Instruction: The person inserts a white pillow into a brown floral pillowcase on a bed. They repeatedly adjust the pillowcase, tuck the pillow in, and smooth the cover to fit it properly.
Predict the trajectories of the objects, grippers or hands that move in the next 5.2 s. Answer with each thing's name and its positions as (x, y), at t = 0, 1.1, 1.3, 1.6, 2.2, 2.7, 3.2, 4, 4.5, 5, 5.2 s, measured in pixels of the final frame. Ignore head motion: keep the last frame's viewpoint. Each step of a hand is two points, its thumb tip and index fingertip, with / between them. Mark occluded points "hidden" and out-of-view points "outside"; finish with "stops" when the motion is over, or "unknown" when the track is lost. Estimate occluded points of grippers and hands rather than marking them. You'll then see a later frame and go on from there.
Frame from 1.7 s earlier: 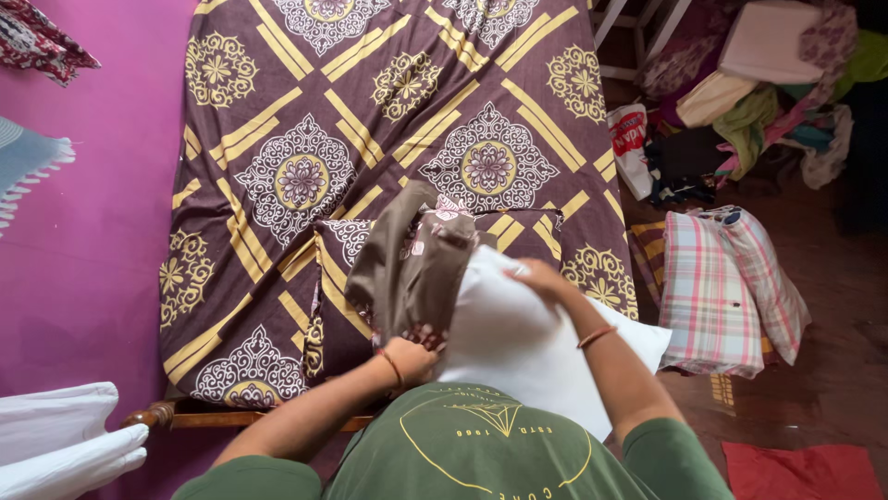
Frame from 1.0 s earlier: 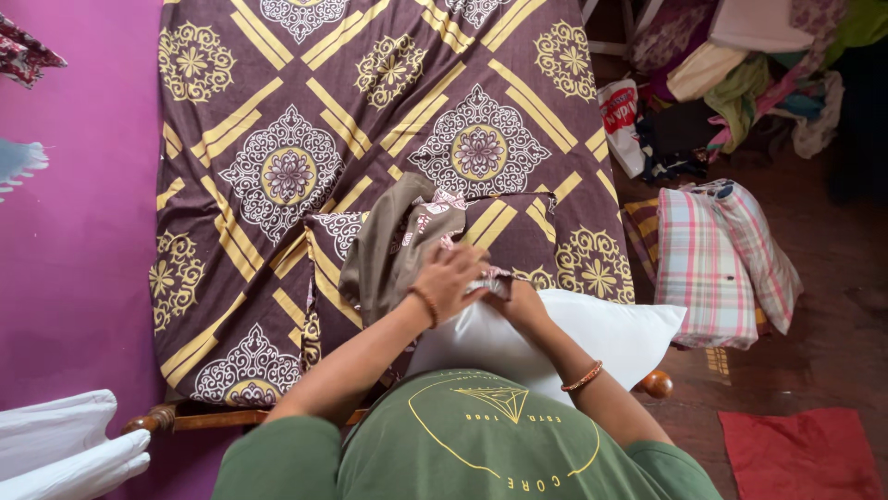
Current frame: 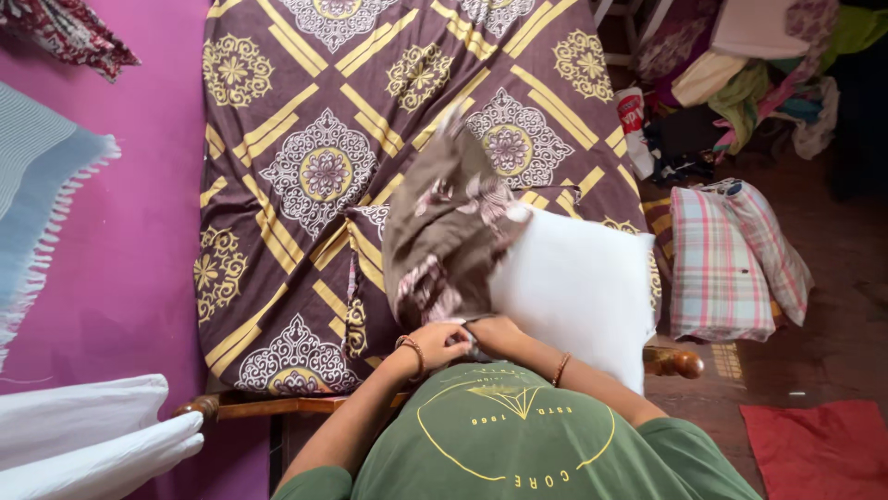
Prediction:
white pillow: (562, 292) (567, 296) (560, 294) (565, 288) (577, 289) (581, 317) (575, 285) (568, 295) (588, 316) (594, 320) (596, 311)
brown floral pillowcase: (444, 229) (405, 263) (418, 268) (423, 258) (425, 268) (438, 273) (425, 271) (424, 281) (446, 286) (451, 276) (449, 278)
left hand: (467, 348)/(466, 341) (314, 298)/(314, 300) (344, 314)/(338, 313) (466, 318)/(452, 302) (434, 371)/(418, 372) (441, 350)/(421, 359) (437, 340)/(431, 323) (425, 348)/(437, 296) (414, 340)/(424, 307) (472, 311)/(470, 284) (474, 319)/(465, 275)
right hand: (470, 338)/(470, 329) (515, 313)/(507, 313) (516, 306)/(509, 307) (516, 290)/(510, 291) (532, 249)/(502, 268) (557, 281)/(552, 292) (499, 280)/(497, 260) (492, 286)/(494, 257) (499, 308)/(514, 275) (541, 300)/(571, 271) (534, 302)/(561, 269)

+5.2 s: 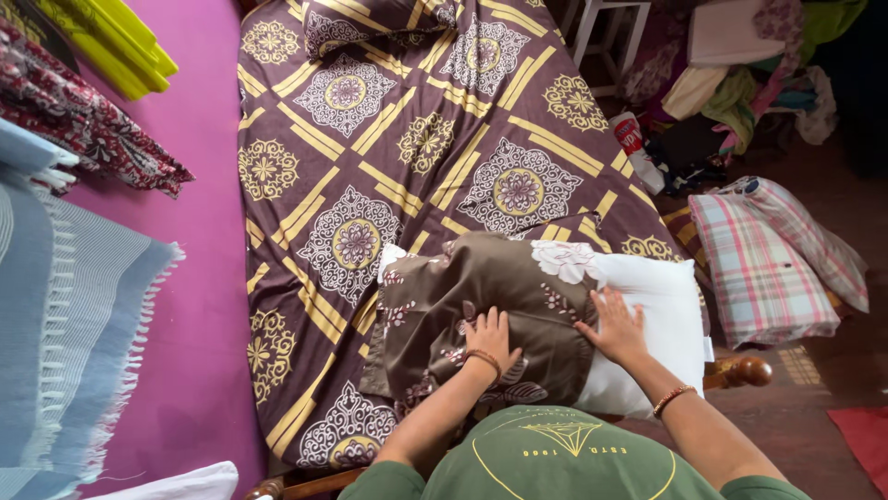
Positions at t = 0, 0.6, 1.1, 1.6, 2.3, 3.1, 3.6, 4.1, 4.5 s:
white pillow: (638, 319) (611, 325) (610, 330) (611, 334) (585, 352) (571, 351) (570, 344) (583, 334) (597, 316)
brown floral pillowcase: (486, 317) (474, 314) (467, 320) (457, 321) (455, 231) (538, 235) (516, 253) (514, 236) (490, 257)
left hand: (519, 352)/(500, 310) (536, 344)/(484, 312) (557, 340)/(519, 298) (574, 289)/(532, 263) (607, 289)/(616, 258) (477, 347)/(475, 346) (503, 343)/(492, 328) (443, 389)/(445, 376) (467, 310)/(466, 315)
right hand: (574, 323)/(592, 286) (572, 287)/(583, 252) (575, 293)/(568, 292) (560, 308)/(552, 286) (565, 266)/(554, 254) (642, 265)/(629, 262) (597, 289)/(613, 259) (559, 299)/(548, 289) (517, 338)/(509, 326)

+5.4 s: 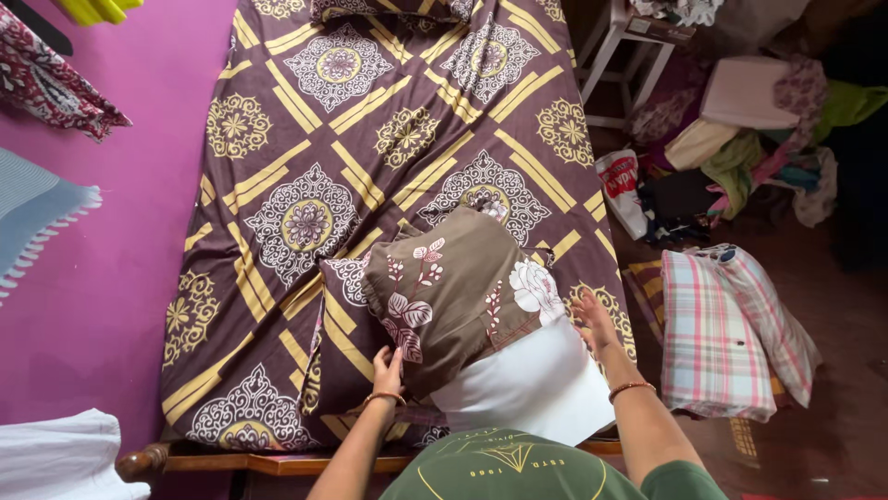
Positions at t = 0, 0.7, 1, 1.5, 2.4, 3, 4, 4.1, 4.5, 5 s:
white pillow: (520, 375) (513, 392) (570, 371) (477, 324) (468, 321) (460, 331) (451, 338) (449, 341) (489, 334) (504, 336)
brown floral pillowcase: (455, 292) (472, 280) (541, 218) (378, 261) (369, 247) (360, 253) (401, 243) (400, 246) (395, 276) (395, 286)
left hand: (405, 345)/(394, 342) (428, 384)/(434, 380) (400, 377)/(409, 375) (389, 375)/(394, 372) (386, 285)/(376, 265) (416, 231)/(416, 230) (339, 327)/(338, 330) (352, 328)/(353, 335) (385, 355)/(380, 359) (409, 375)/(405, 379)
right hand: (576, 298)/(578, 288) (539, 342)/(536, 328) (575, 305)/(580, 290) (438, 414)/(444, 410) (520, 326)/(540, 309) (446, 304)/(460, 252) (474, 281)/(470, 259) (477, 275)/(476, 257) (402, 367)/(396, 348) (423, 371)/(420, 355)

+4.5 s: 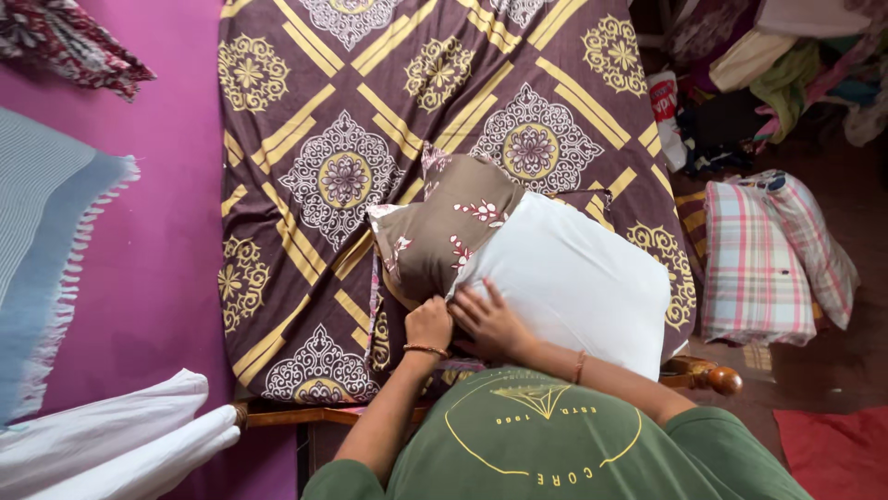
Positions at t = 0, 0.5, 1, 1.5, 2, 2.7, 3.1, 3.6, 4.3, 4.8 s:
white pillow: (555, 278) (566, 279) (562, 269) (540, 274) (565, 269) (544, 277) (568, 270) (564, 284) (569, 290) (560, 299)
brown floral pillowcase: (447, 225) (445, 236) (432, 231) (429, 227) (439, 242) (434, 233) (440, 236) (449, 231) (460, 245) (460, 234)
left hand: (444, 305)/(439, 309) (467, 322)/(463, 326) (506, 278)/(497, 272) (437, 282)/(431, 263) (490, 286)/(493, 279) (448, 312)/(442, 316) (494, 294)/(490, 281) (485, 336)/(504, 298) (498, 339)/(496, 301) (509, 275)/(500, 249)
right hand: (467, 316)/(459, 298) (483, 318)/(480, 302) (479, 309)/(471, 287) (559, 270)/(577, 236) (489, 314)/(480, 276) (557, 262)/(580, 229) (490, 341)/(477, 319) (596, 254)/(628, 236) (550, 215)/(567, 201) (540, 246)/(549, 253)

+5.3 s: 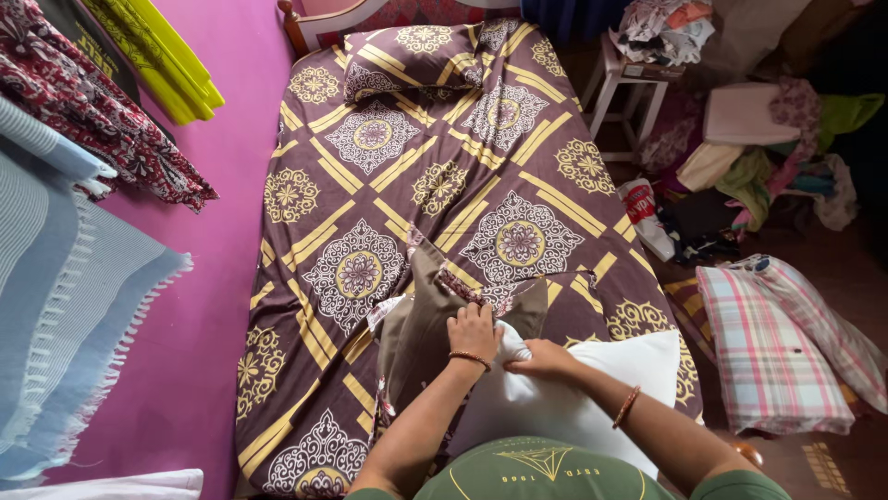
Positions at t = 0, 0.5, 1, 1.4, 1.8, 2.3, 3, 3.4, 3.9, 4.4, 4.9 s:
white pillow: (555, 396) (549, 407) (553, 406) (531, 400) (496, 382) (530, 372) (557, 352) (559, 346) (552, 364) (544, 360) (540, 378)
brown floral pillowcase: (433, 326) (422, 339) (417, 360) (420, 355) (419, 280) (466, 289) (441, 330) (440, 318) (435, 324) (429, 330) (441, 344)
left hand: (500, 330)/(487, 307) (486, 329)/(484, 332) (488, 379)/(493, 363) (439, 411)/(428, 393) (372, 359)/(360, 351) (451, 408)/(448, 400) (459, 420)/(454, 426) (485, 390)/(478, 398) (469, 381)/(464, 344) (446, 460)/(460, 389) (450, 476)/(467, 419)
right hand: (509, 368)/(516, 357) (492, 392)/(504, 378) (503, 375)/(511, 368) (508, 363)/(504, 362) (536, 326)/(526, 325) (581, 322)/(564, 324) (497, 409)/(500, 401) (473, 352)/(472, 351) (499, 462)/(494, 458) (477, 365)/(465, 338) (483, 318)/(501, 305)

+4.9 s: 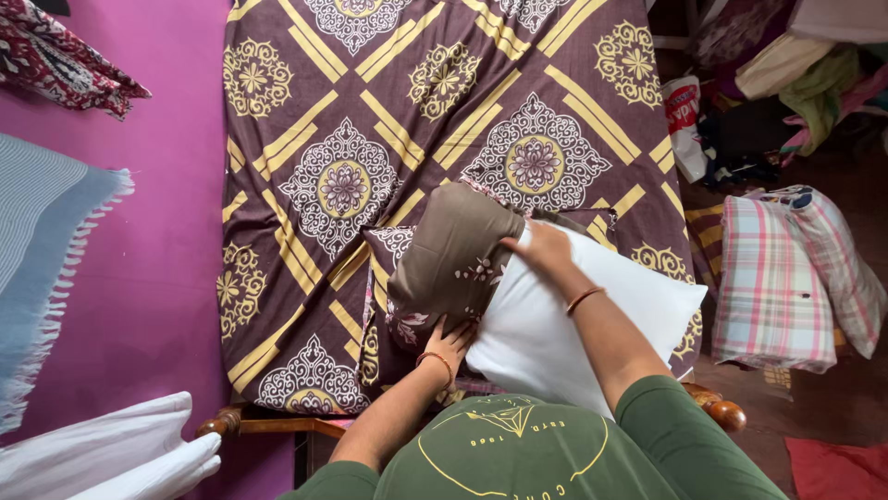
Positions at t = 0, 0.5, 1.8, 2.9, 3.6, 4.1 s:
white pillow: (555, 312) (556, 321) (584, 290) (573, 310) (601, 322) (601, 321)
brown floral pillowcase: (451, 261) (452, 262) (444, 259) (440, 261) (470, 262) (473, 263)
left hand: (451, 388)/(472, 338) (458, 377)/(474, 336) (464, 339)/(458, 314) (499, 355)/(503, 326) (493, 364)/(500, 361) (500, 387)/(496, 383)
right hand: (502, 245)/(523, 228) (570, 281)/(581, 283) (517, 372)/(523, 370) (526, 241)/(541, 226) (590, 284)/(588, 279) (596, 215)/(592, 227)

